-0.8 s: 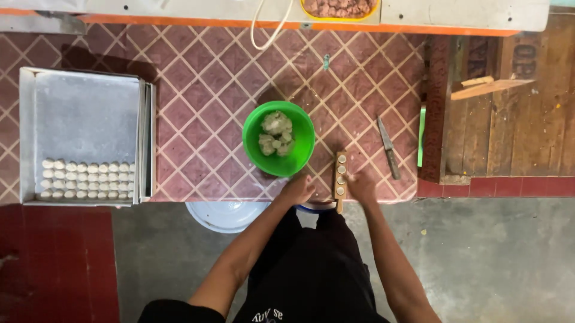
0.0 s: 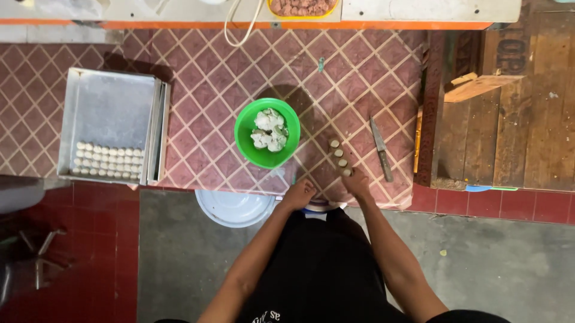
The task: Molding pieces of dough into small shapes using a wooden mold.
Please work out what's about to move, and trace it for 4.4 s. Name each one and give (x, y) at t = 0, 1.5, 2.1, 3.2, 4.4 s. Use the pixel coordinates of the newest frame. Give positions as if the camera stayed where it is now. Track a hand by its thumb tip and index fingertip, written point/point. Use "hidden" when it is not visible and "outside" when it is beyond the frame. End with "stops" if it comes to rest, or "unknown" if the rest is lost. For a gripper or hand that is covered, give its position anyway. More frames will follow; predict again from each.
wooden mold with four holes: (341, 160) (357, 137) (358, 140) (366, 134) (362, 137)
small round dough piece: (334, 144) hidden hidden (347, 124) (347, 124)
small round dough piece: (339, 153) hidden (328, 143) stops
small round dough piece: (342, 162) hidden hidden (344, 149) (344, 149)
right hand: (335, 172)/(349, 172) (353, 153)/(356, 151) (357, 154)/(358, 153) (368, 148)/(360, 155) (355, 155)/(366, 145)

